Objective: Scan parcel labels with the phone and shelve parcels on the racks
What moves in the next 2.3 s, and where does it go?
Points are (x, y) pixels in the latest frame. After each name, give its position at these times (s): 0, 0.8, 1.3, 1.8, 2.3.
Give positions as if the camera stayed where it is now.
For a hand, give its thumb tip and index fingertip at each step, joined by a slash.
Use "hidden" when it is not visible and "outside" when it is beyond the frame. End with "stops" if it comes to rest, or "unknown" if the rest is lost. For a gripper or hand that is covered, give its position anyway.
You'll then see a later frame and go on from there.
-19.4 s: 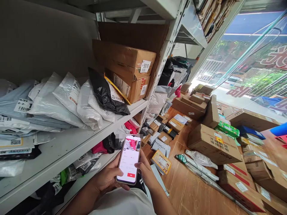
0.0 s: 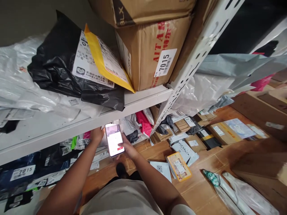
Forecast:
smartphone: (114, 139) (114, 134) (114, 133) (116, 136) (137, 138)
right hand: (118, 145)/(115, 134) (119, 127)/(114, 126) (119, 127)/(114, 126) (118, 147)/(118, 130) (136, 149)/(139, 131)

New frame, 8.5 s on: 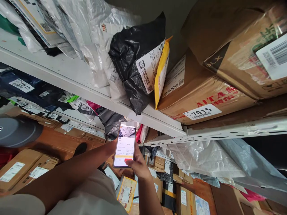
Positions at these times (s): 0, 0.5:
smartphone: (125, 145) (122, 159)
right hand: (125, 163)/(128, 137) (123, 183)/(125, 147)

